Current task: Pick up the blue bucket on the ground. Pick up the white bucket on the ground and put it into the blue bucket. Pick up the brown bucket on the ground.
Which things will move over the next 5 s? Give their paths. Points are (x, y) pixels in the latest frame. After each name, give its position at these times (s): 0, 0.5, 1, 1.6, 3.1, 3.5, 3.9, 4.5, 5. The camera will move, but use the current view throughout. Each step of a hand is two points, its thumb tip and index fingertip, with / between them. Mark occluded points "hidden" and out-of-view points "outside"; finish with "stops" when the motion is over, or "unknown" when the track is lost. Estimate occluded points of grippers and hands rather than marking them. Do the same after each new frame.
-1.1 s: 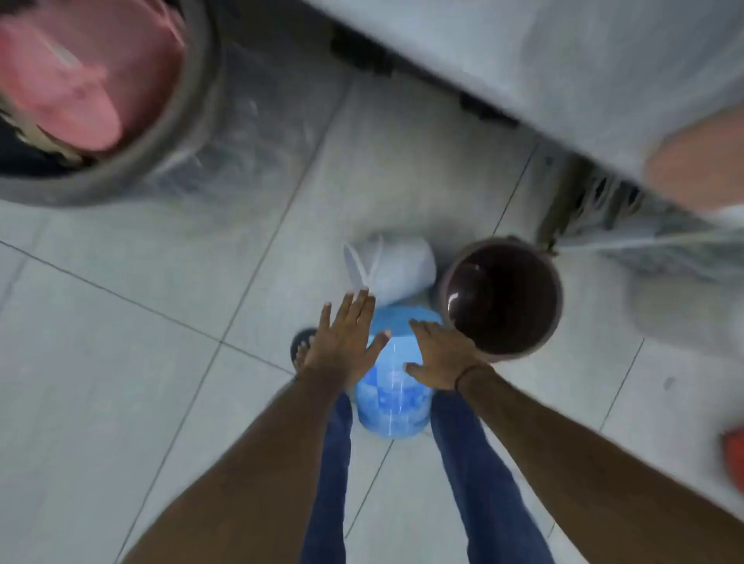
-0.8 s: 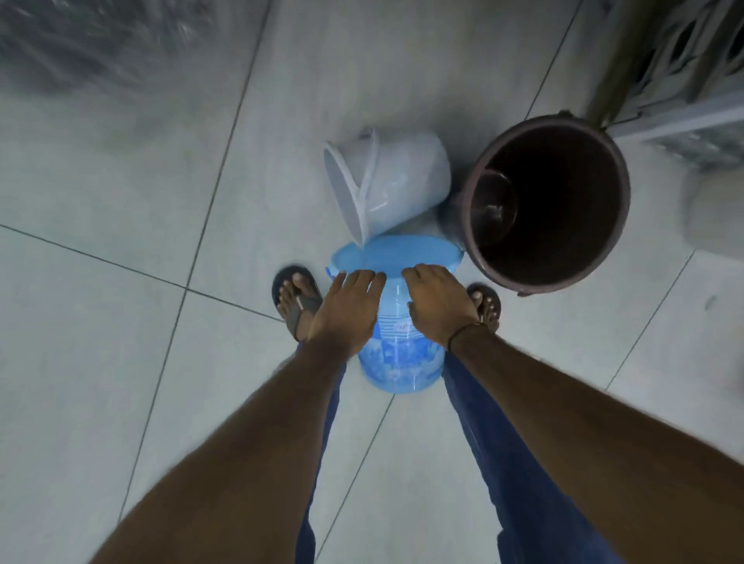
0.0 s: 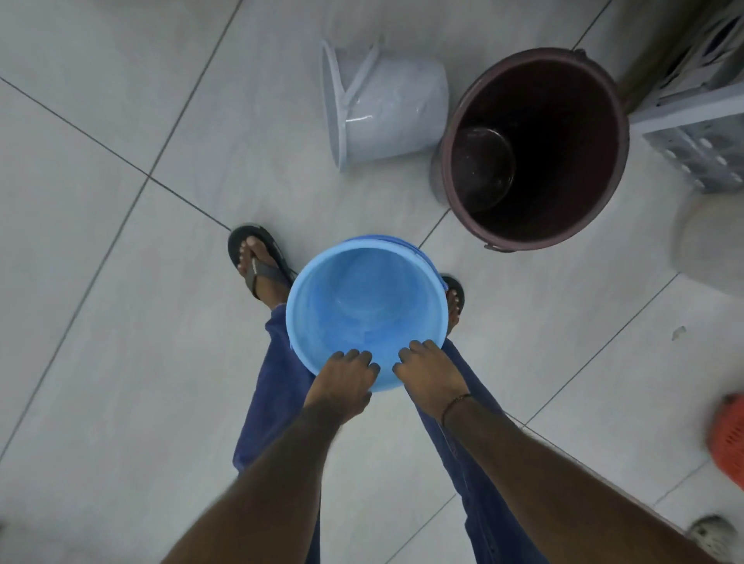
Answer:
blue plastic bucket: (367, 312) (373, 318) (373, 316) (373, 316) (373, 316) (371, 318) (361, 330) (630, 228) (526, 174)
small white bucket: (384, 107) (384, 107) (379, 98) (318, 116) (369, 312) (369, 308) (358, 325) (590, 209) (514, 177)
left hand: (363, 395)/(360, 382) (332, 249)/(332, 254) (332, 143)/(337, 148) (285, 185)/(291, 173) (325, 389)/(330, 382) (320, 329)/(312, 333) (274, 338)/(253, 343) (512, 196)/(474, 212) (462, 168)/(439, 159)
right hand: (417, 379)/(410, 373) (411, 258)/(408, 267) (350, 79)/(350, 94) (357, 169)/(343, 166) (395, 390)/(392, 383) (416, 325)/(443, 322) (444, 362)/(455, 351) outside (609, 199)/(631, 178)

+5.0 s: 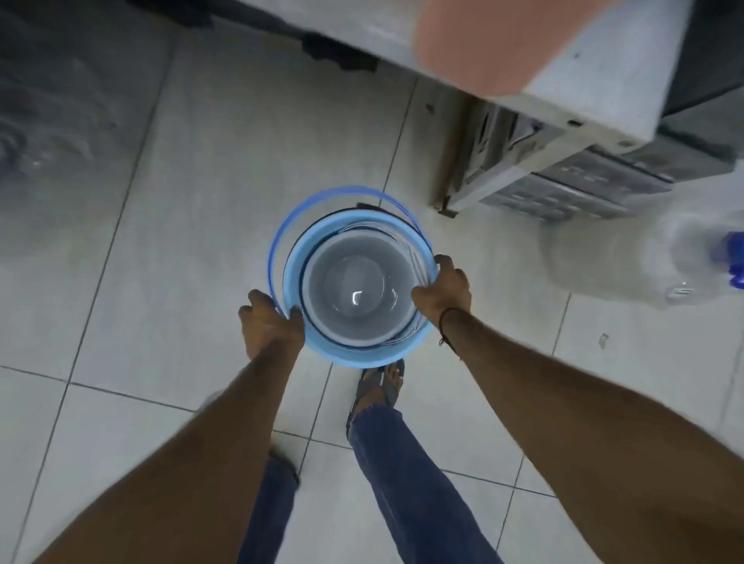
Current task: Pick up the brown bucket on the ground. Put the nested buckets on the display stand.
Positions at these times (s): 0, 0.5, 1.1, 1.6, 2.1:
blue plastic bucket: (360, 287) (262, 303) hidden hidden hidden
small white bucket: (359, 287) (246, 313) hidden hidden hidden
left hand: (295, 309)/(275, 308) (125, 306)/(139, 334) unknown
right hand: (418, 292)/(432, 268) (345, 294)/(368, 273) unknown

